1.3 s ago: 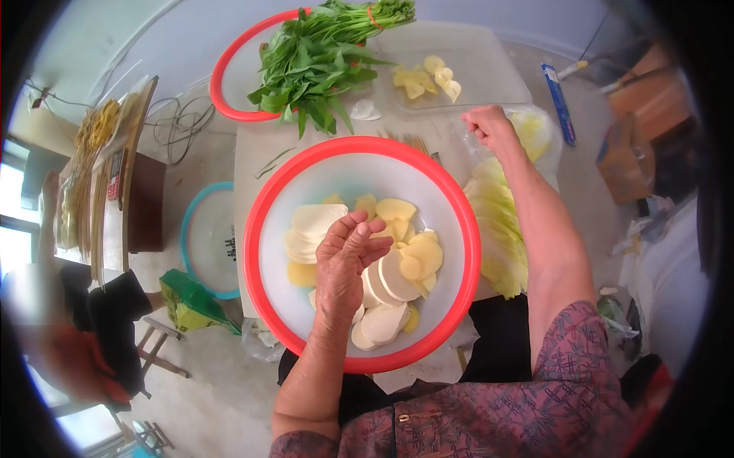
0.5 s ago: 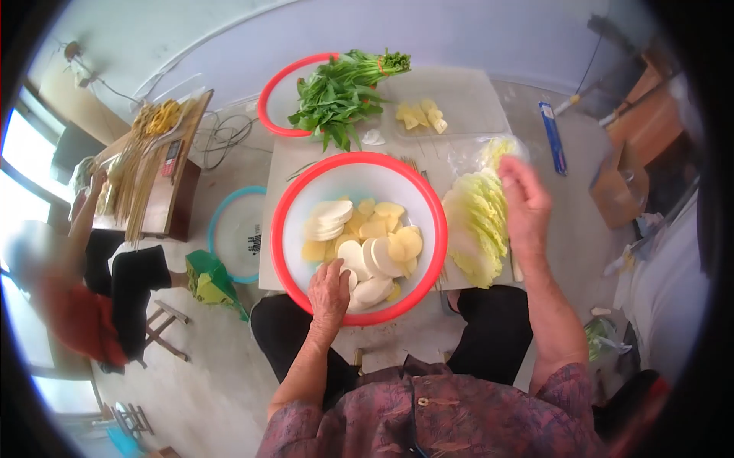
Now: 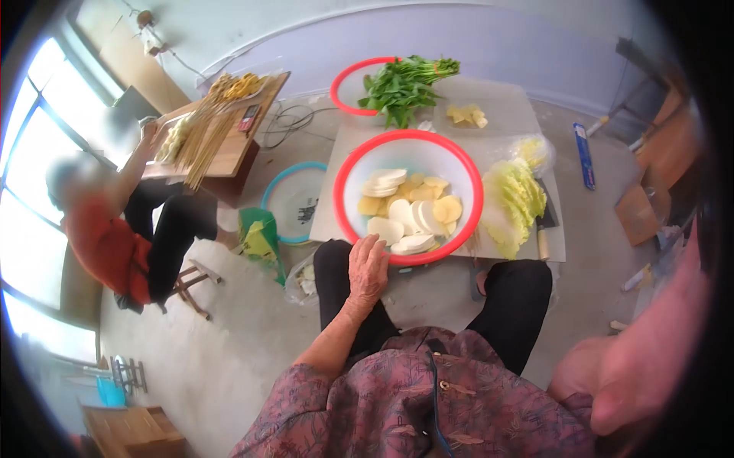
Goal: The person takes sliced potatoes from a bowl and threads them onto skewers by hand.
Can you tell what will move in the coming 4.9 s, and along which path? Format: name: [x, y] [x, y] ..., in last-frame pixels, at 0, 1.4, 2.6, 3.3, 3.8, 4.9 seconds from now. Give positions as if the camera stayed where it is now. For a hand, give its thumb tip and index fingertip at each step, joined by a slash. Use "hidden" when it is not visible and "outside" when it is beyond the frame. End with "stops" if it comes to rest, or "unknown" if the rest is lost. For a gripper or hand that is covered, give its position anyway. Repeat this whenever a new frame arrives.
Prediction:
left hand: [385, 257]/[383, 243] [403, 277]/[402, 267] [396, 232]/[390, 224] stops

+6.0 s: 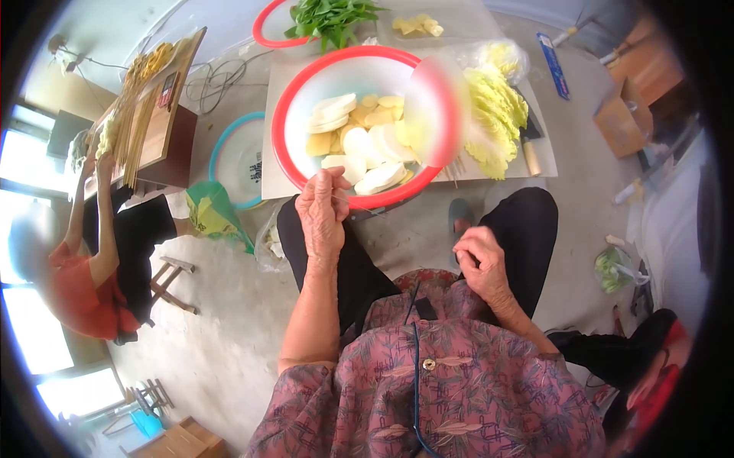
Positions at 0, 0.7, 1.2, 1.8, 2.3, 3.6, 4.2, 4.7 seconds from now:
thin skewer: hidden [474, 182] [488, 147] [488, 143] [491, 144] [398, 177] [412, 154] [437, 201]
large potato slice with a straight edge: [415, 129] [415, 129] [415, 129] [415, 129] [415, 133] [387, 204] [411, 215] [373, 186]
small oval potato slice: hidden hidden hidden hidden hidden [374, 244] [393, 246] [365, 225]
left hand: [320, 172]/[341, 171] [333, 172]/[334, 168] [404, 138]/[405, 116] [412, 128]/[410, 127] [416, 143]/[413, 113] [375, 210]/[381, 201] [403, 213]/[408, 206] [361, 190]/[366, 191]
right hand: [463, 249]/[462, 244] [489, 207]/[482, 193] [499, 190]/[493, 180] [500, 190]/[495, 180] [502, 187]/[495, 176] [438, 206]/[427, 195] [427, 211]/[423, 210] [461, 237]/[453, 212]

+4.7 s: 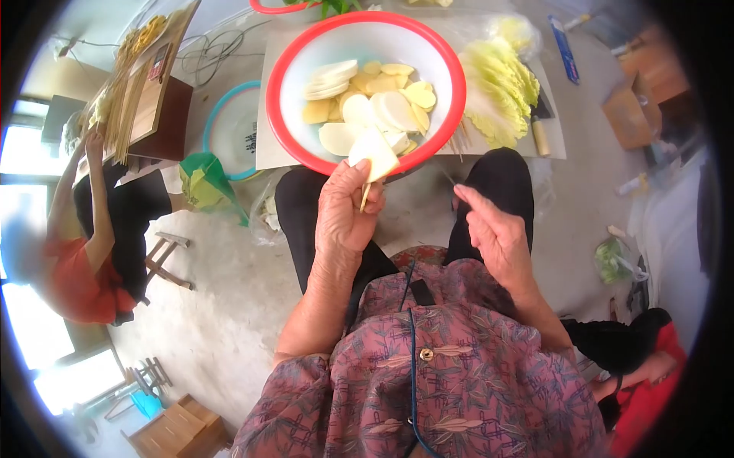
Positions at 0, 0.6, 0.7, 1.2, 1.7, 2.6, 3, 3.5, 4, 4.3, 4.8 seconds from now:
thin skewer: [445, 174] [445, 180] [445, 181] [446, 185] [439, 143] hidden hidden hidden [413, 204] [411, 192] [414, 194]
large potato slice with a straight edge: [374, 155] [377, 156] [376, 156] [378, 160] [413, 193] [366, 167] [367, 170] [385, 177] [393, 180] [412, 186] [412, 188]
small oval potato slice: [365, 197] [367, 198] [368, 197] [366, 201] [389, 222] [347, 207] [346, 208] [359, 216] [364, 220] [383, 229] [388, 229]
left hand: [361, 158]/[366, 160] [362, 164]/[373, 162] [364, 163]/[373, 162] [366, 167]/[363, 154] [410, 186]/[414, 174] [352, 168]/[362, 173] [354, 172]/[366, 172] [370, 176]/[384, 175] [379, 186]/[387, 174] [400, 191]/[402, 173] [401, 190]/[400, 174]
right hand: [470, 215]/[463, 187] [449, 231]/[440, 204] [449, 229]/[439, 203] [475, 215]/[469, 191] [434, 183]/[426, 187] [456, 223]/[445, 204] [451, 224]/[440, 206] [444, 229]/[434, 208] [445, 233]/[430, 211] [441, 231]/[427, 207] [440, 223]/[427, 199]

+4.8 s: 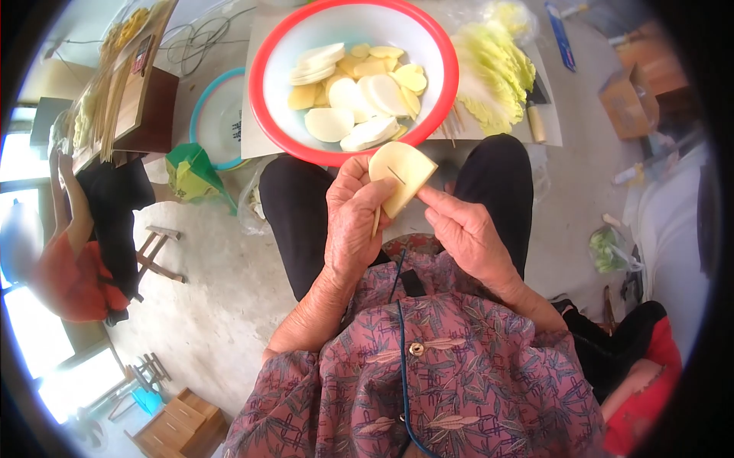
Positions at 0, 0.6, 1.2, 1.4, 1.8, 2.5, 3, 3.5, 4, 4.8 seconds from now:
thin skewer: [404, 183] [407, 184] [415, 185] [412, 182] [416, 183] [406, 184] [433, 173] [484, 132] [484, 133] [430, 163]
large potato slice with a straight edge: [401, 176] [406, 179] [416, 179] [412, 177] [417, 181] [406, 182] [433, 170] [485, 139] [484, 138] [432, 163]
rounded potato slice: hidden hidden hidden hidden [414, 77] [414, 77] [414, 77] [414, 77] [417, 75] [372, 112]
small oval potato slice: [376, 221] [388, 225] [395, 226] [393, 224] [396, 226] [387, 223] hidden hidden hidden [354, 151]
left hand: [390, 179]/[388, 162] [395, 182]/[385, 162] [405, 183]/[396, 166] [399, 181]/[392, 167] [400, 182]/[395, 171] [393, 184]/[387, 168] [408, 174]/[404, 169] [408, 77]/[411, 73] [407, 84]/[410, 81] [364, 107]/[364, 116]
right hand: [432, 215]/[418, 188] [436, 216]/[415, 195] [441, 212]/[420, 212] [436, 206]/[419, 211] [431, 204]/[417, 211] [435, 208]/[425, 216] [448, 181]/[435, 192] [500, 154]/[488, 165] [497, 156]/[484, 161] [447, 183]/[444, 179]

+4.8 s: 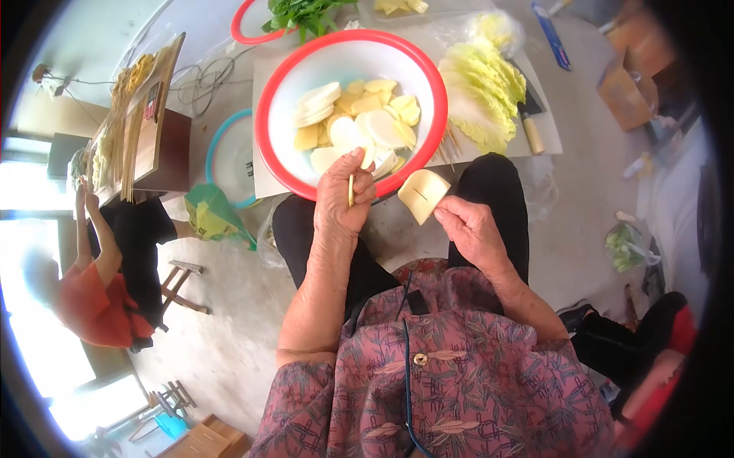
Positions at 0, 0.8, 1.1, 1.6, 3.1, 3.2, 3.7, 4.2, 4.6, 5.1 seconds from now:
thin skewer: [421, 195] [423, 203] [418, 203] [418, 211] [393, 202] [392, 202] [387, 202] [389, 203] [389, 203] [391, 187]
large potato slice with a straight edge: [423, 195] [425, 204] [420, 204] [421, 213] [395, 204] [393, 204] [388, 204] [391, 205] [392, 205] [396, 194]
rounded potato slice: [364, 152] [373, 162] [381, 169] [386, 176] [368, 177] [367, 177] [362, 180] [366, 181] [369, 182] [376, 170]
small oval potato slice: [351, 190] [362, 200] [369, 207] [379, 217] [371, 219] [370, 219] [366, 222] [371, 224] [374, 224] [367, 220]
left hand: [355, 149]/[358, 156] [369, 163]/[369, 165] [378, 172]/[377, 169] [379, 176]/[369, 169] [370, 173]/[378, 166] [370, 173]/[376, 167] [365, 174]/[375, 168] [373, 179]/[378, 172] [375, 178]/[380, 171] [346, 175]/[371, 176]
right hand: [438, 212]/[436, 208] [441, 221]/[436, 219] [435, 222]/[428, 224] [437, 228]/[426, 236] [419, 225]/[416, 224] [418, 223]/[415, 223] [413, 228]/[409, 228] [413, 226]/[407, 225] [410, 222]/[403, 216] [409, 214]/[403, 218]

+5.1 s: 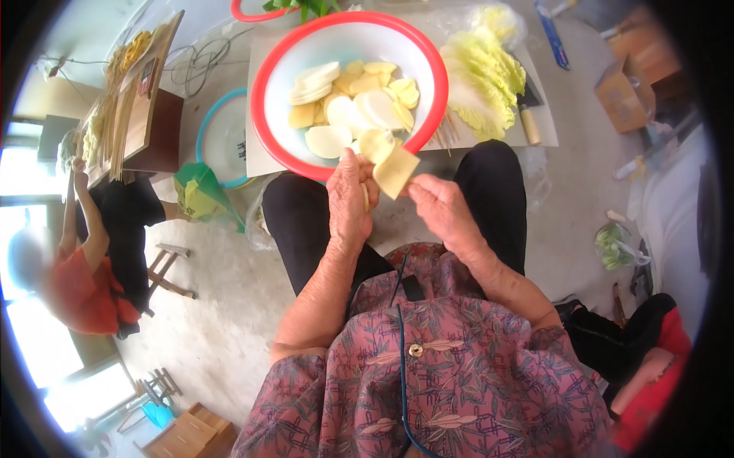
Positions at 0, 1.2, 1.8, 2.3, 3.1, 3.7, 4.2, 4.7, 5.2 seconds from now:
thin skewer: [391, 164] [417, 114] [398, 130] [437, 139] [474, 93] [466, 92] stops
large potato slice with a straight edge: [396, 171] [418, 125] [404, 141] [441, 152] [478, 120] [473, 121] stops
rounded potato slice: [376, 145] [410, 93] [383, 109] [429, 116] [473, 86] [468, 91] stops
small oval potato slice: [365, 197] [401, 154] [367, 145] [341, 130] hidden hidden hidden hidden hidden
left hand: [346, 149]/[370, 152] [393, 157]/[400, 158] [364, 149]/[371, 149] [337, 131]/[341, 131] [394, 104]/[392, 97] [382, 70]/[378, 57] [402, 92]/[400, 77] [405, 97]/[397, 85] [370, 93]/[368, 88]
right hand: [408, 191]/[402, 196] [415, 151]/[413, 158] [416, 162]/[409, 162] [450, 173]/[440, 173] [488, 133]/[477, 141] [483, 132]/[471, 133] stops

